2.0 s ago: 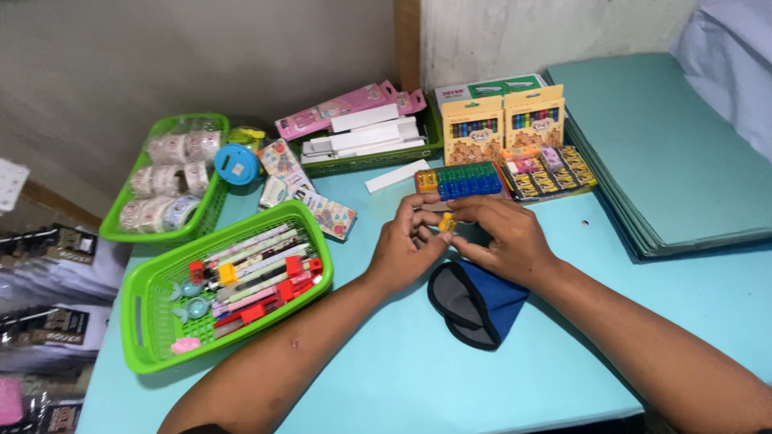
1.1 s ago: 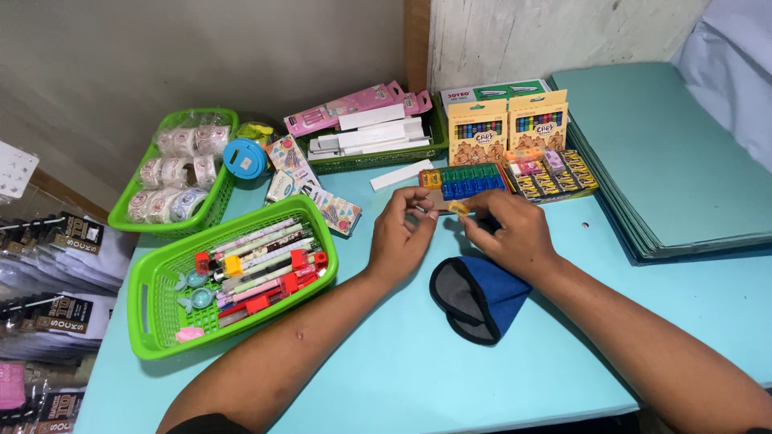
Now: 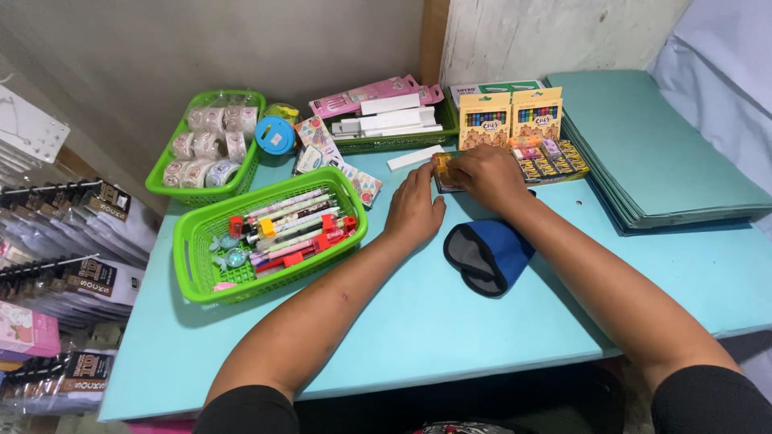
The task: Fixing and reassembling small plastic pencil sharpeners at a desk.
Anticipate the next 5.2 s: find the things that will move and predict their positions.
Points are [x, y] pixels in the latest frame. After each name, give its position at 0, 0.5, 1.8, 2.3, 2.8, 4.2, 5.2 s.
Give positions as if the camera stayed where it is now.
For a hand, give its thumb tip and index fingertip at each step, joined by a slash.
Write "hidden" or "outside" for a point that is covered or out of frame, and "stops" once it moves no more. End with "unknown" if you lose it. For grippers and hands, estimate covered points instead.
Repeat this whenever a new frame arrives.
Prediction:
yellow pencil sharpener: [267, 228] [267, 228] [267, 228] [267, 228] [267, 228] [259, 217] [368, 176]
blue cloth with gray lining: [489, 254] [489, 254] [493, 254] [493, 253] [493, 253] [354, 227] [407, 227]
left hand: [441, 201]/[432, 163] [435, 202]/[429, 163] [438, 199]/[437, 171] [438, 200]/[437, 171] [437, 200]/[436, 168] [266, 228]/[247, 212] [353, 187]/[351, 170]
right hand: [455, 176]/[453, 168] [453, 176]/[450, 165] [490, 203]/[492, 192] [489, 204]/[490, 193] [485, 207]/[490, 196] [262, 169]/[250, 165] [377, 170]/[366, 172]

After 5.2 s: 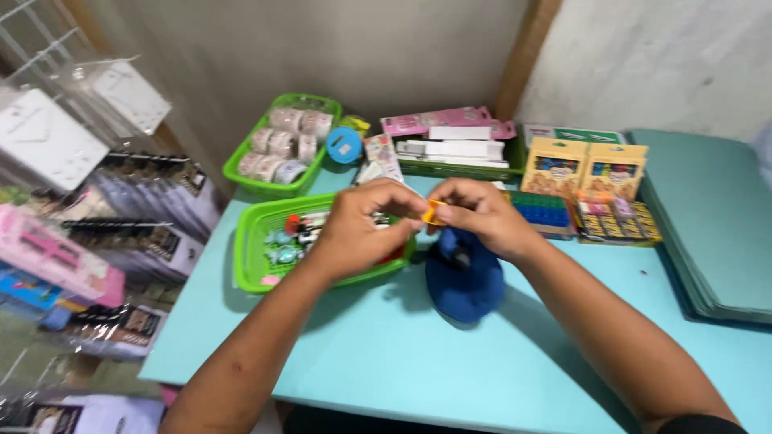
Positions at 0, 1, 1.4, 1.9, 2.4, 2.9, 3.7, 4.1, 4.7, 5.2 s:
yellow pencil sharpener: [432, 215] [511, 256] [500, 254] [502, 250] [504, 250] [505, 253] [506, 249] [524, 241] stops
blue cloth with gray lining: [464, 277] [545, 312] [540, 305] [541, 301] [539, 300] [538, 303] [535, 302] [537, 299] [537, 305] [536, 308]
clear plastic sharpener cover: hidden [494, 258] hidden hidden hidden hidden hidden [480, 248] [496, 254] [502, 253]
left hand: [416, 225]/[418, 208] [514, 263]/[512, 255] [501, 255]/[502, 257] [506, 255]/[506, 257] [503, 254]/[507, 255] [504, 255]/[508, 255] [499, 254]/[508, 250] [482, 254]/[497, 235] [494, 264]/[510, 240] [498, 264]/[507, 238]
right hand: [442, 211]/[429, 210] [525, 257]/[514, 238] [535, 256]/[534, 246] [519, 260]/[519, 241] [528, 252]/[526, 248] [526, 260]/[526, 255] [514, 260]/[525, 248] [532, 251]/[539, 239] [517, 263]/[518, 248] [516, 256]/[522, 248]

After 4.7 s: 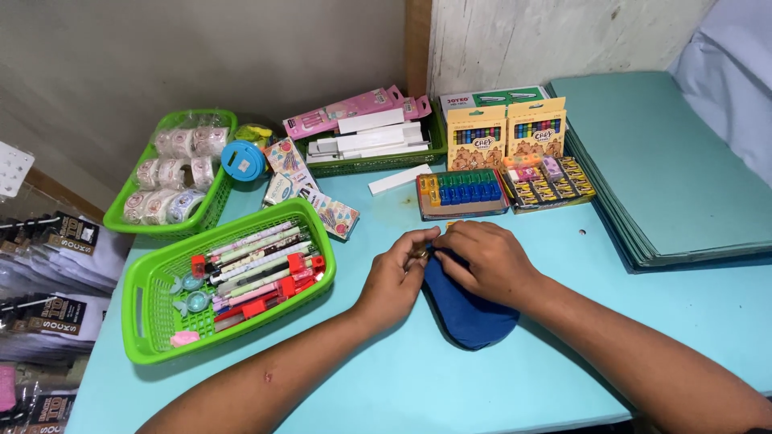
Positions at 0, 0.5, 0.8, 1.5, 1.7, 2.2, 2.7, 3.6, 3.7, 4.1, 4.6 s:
yellow pencil sharpener: [450, 224] [450, 224] [450, 224] [450, 224] [450, 224] [450, 224] [450, 224] [450, 224] [450, 224] [446, 241] [440, 241]
blue cloth with gray lining: [469, 305] [469, 307] [469, 306] [469, 306] [470, 306] [469, 306] [468, 306] [505, 286] [505, 287] [503, 293] [491, 301]
clear plastic sharpener cover: [423, 251] [430, 249] [431, 248] [431, 249] [431, 250] [432, 250] [431, 250] [408, 234] [406, 231] [411, 234] [424, 243]
left hand: [423, 263]/[436, 233] [427, 262]/[432, 231] [429, 261]/[436, 235] [430, 261]/[435, 236] [431, 261]/[435, 236] [430, 261]/[436, 237] [430, 260]/[434, 237] [414, 231]/[417, 221] [409, 228]/[416, 218] [416, 232]/[417, 217] [428, 248]/[430, 232]
right hand: [442, 261]/[440, 244] [441, 253]/[445, 242] [442, 253]/[449, 243] [442, 261]/[445, 248] [442, 264]/[444, 252] [444, 258]/[447, 246] [443, 266]/[445, 257] [466, 237]/[461, 224] [467, 238]/[463, 229] [464, 250]/[461, 239] [454, 250]/[448, 231]

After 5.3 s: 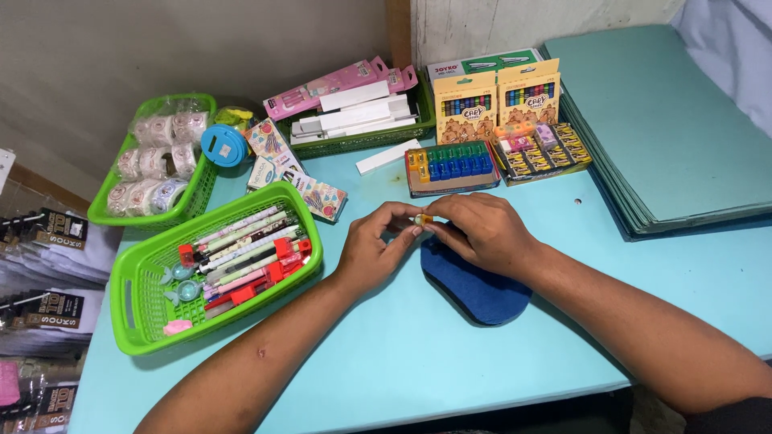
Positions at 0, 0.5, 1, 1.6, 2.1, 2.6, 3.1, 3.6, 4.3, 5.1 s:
yellow pencil sharpener: [425, 221] [424, 217] [422, 222] [430, 220] [425, 215] [419, 210] [412, 193] [418, 209] [421, 217] [422, 215]
right hand: [429, 233]/[431, 215] [434, 230]/[430, 214] [433, 237]/[418, 212] [436, 231]/[434, 211] [431, 230]/[431, 191] [436, 234]/[430, 196] [440, 234]/[426, 194] [437, 233]/[430, 218] [431, 232]/[431, 209] [432, 227]/[430, 207]

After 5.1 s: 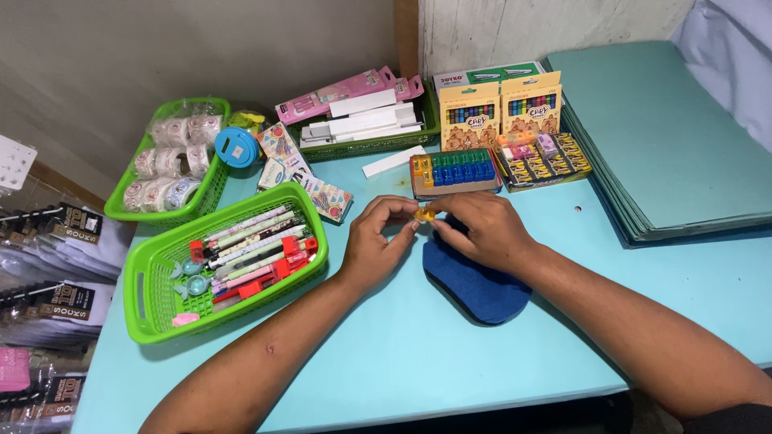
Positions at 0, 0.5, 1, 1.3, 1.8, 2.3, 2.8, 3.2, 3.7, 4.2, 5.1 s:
yellow pencil sharpener: [425, 216] [430, 216] [425, 179] stops
blue cloth with gray lining: [478, 282] [478, 280] [479, 278] [479, 278] [479, 278] [479, 278] [476, 281] [462, 298] [352, 311] [378, 299] [494, 295]
red pencil sharpener: [291, 245] [291, 245] [291, 245] [291, 245] [291, 245] [291, 245] [291, 245] [291, 245] [295, 247] [294, 210] [440, 231]
left hand: [417, 225]/[415, 209] [425, 228]/[425, 210] [422, 181]/[419, 170] [422, 186]/[419, 176] [418, 184]/[416, 179] [421, 181]/[418, 178] [417, 182]/[416, 176] [388, 231]/[390, 213] [290, 267]/[283, 245] [288, 227]/[284, 210] [435, 246]/[436, 218]
right hand: [434, 227]/[433, 207] [439, 219]/[436, 202] [448, 210]/[446, 181] [442, 220]/[445, 156] [441, 226]/[441, 161] [441, 226]/[442, 164] [451, 228]/[448, 205] [430, 222]/[431, 213] [288, 238]/[299, 225] [327, 235]/[356, 227] [446, 236]/[449, 233]

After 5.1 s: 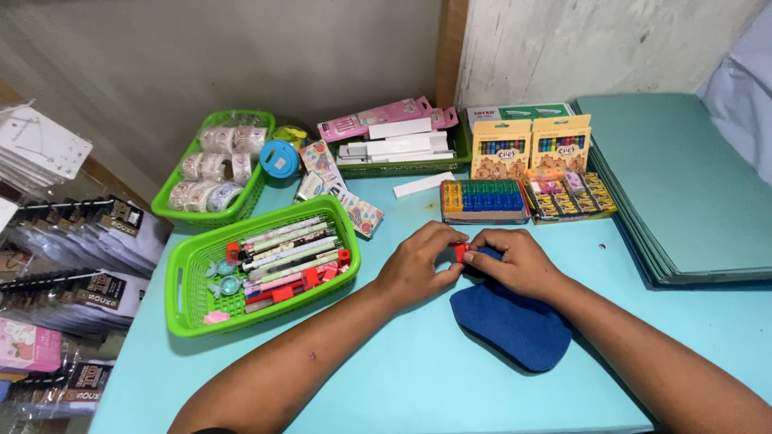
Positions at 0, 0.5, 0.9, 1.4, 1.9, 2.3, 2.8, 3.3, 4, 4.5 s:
red pencil sharpener: [461, 253] [465, 254] [439, 236] [451, 256] [454, 254] [449, 249] [446, 240] stops
left hand: [460, 266]/[462, 240] [465, 269]/[465, 243] [444, 249]/[444, 225] [456, 268]/[456, 245] [461, 268]/[459, 245] [456, 264]/[454, 237] [453, 255]/[452, 228] stops

